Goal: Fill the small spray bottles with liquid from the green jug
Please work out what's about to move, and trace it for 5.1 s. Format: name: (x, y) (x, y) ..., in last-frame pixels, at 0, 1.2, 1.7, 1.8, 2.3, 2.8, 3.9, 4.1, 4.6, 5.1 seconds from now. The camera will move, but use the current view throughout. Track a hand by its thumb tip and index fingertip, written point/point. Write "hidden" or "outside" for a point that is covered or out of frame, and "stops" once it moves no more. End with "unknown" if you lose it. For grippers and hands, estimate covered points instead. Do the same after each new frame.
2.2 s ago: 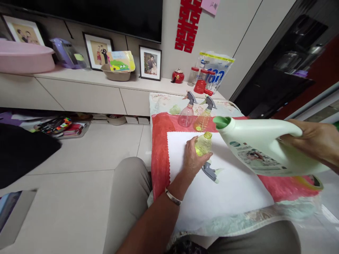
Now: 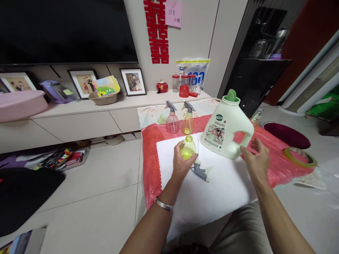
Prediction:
grey trigger spray head: (201, 172) (211, 163) (239, 154) (241, 149) (250, 130) (214, 126) (200, 136) (201, 135) (200, 137) (198, 137)
left hand: (196, 154)/(184, 141) (195, 155)/(182, 142) (197, 157)/(184, 142) (198, 158)/(185, 142) (199, 158)/(186, 142) stops
right hand: (242, 146)/(251, 139) (206, 167)/(205, 152) (226, 159)/(229, 142) unknown

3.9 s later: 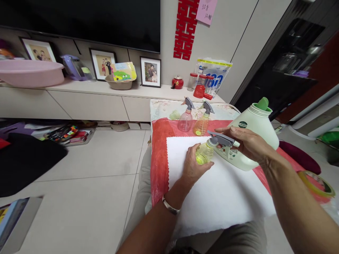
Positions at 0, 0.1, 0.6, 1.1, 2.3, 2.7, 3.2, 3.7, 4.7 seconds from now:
grey trigger spray head: (222, 140) (222, 140) (220, 141) (218, 140) (211, 138) (210, 134) (214, 136) stops
right hand: (227, 128)/(215, 132) (221, 141)/(213, 135) (211, 147)/(206, 138) (208, 148)/(208, 141) (211, 146)/(210, 146) (211, 146)/(209, 141) stops

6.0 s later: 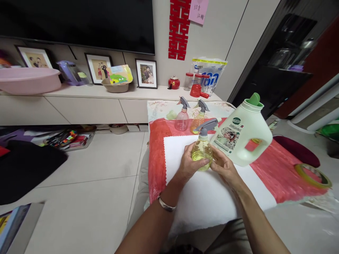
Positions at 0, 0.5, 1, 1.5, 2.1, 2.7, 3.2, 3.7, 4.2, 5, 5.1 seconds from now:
yellow spray bottle: (202, 153) (209, 157) (210, 157) (224, 166) (288, 161) (274, 146) stops
grey trigger spray head: (207, 127) (224, 133) (228, 133) (260, 149) (324, 147) (294, 134) stops
left hand: (210, 160)/(200, 142) (210, 161)/(207, 144) (199, 149)/(212, 148) (206, 154)/(213, 157) (214, 163)/(211, 158) (212, 159)/(210, 154) (211, 157)/(207, 153) (206, 160)/(201, 156) (198, 159)/(198, 152) (203, 130)/(198, 117) (203, 130)/(199, 119)
right hand: (211, 163)/(207, 145) (207, 167)/(213, 143) (209, 167)/(215, 145) (221, 178)/(226, 155) (280, 158)/(299, 149) (268, 143)/(294, 140) (275, 147)/(291, 147) (255, 169)/(254, 163) (254, 170)/(253, 164) stops

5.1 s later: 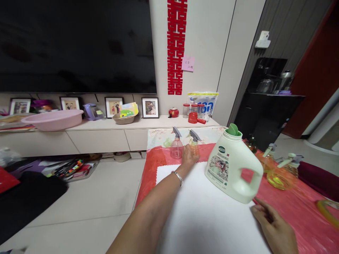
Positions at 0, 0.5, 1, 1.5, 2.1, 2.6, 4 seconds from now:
yellow spray bottle: (193, 149) (191, 168) (191, 178) (197, 191) (195, 190) (195, 189) (179, 173)
grey trigger spray head: (194, 135) (193, 148) (191, 158) (199, 171) (193, 168) (195, 175) hidden
left hand: (197, 157)/(192, 146) (198, 180)/(190, 162) (199, 192)/(187, 172) (206, 210)/(195, 179) (203, 206)/(193, 180) (203, 206)/(194, 179) (188, 182)/(177, 168)
right hand: (254, 207)/(256, 200) (254, 208)/(257, 199) (252, 206)/(256, 196) (196, 184)/(201, 173) (194, 181)/(204, 160) (195, 180)/(209, 155) unknown

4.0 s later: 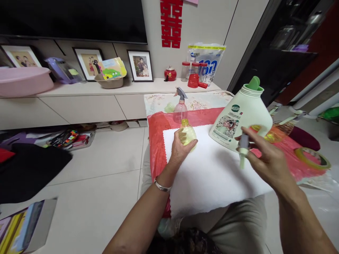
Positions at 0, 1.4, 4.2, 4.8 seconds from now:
green detergent jug: (243, 119) (243, 119) (269, 137) (267, 144)
yellow spray bottle: (187, 134) (185, 134) (195, 139) (197, 140)
left hand: (197, 141)/(184, 130) (196, 139)/(182, 129) (202, 151)/(191, 132) (204, 152)/(193, 132)

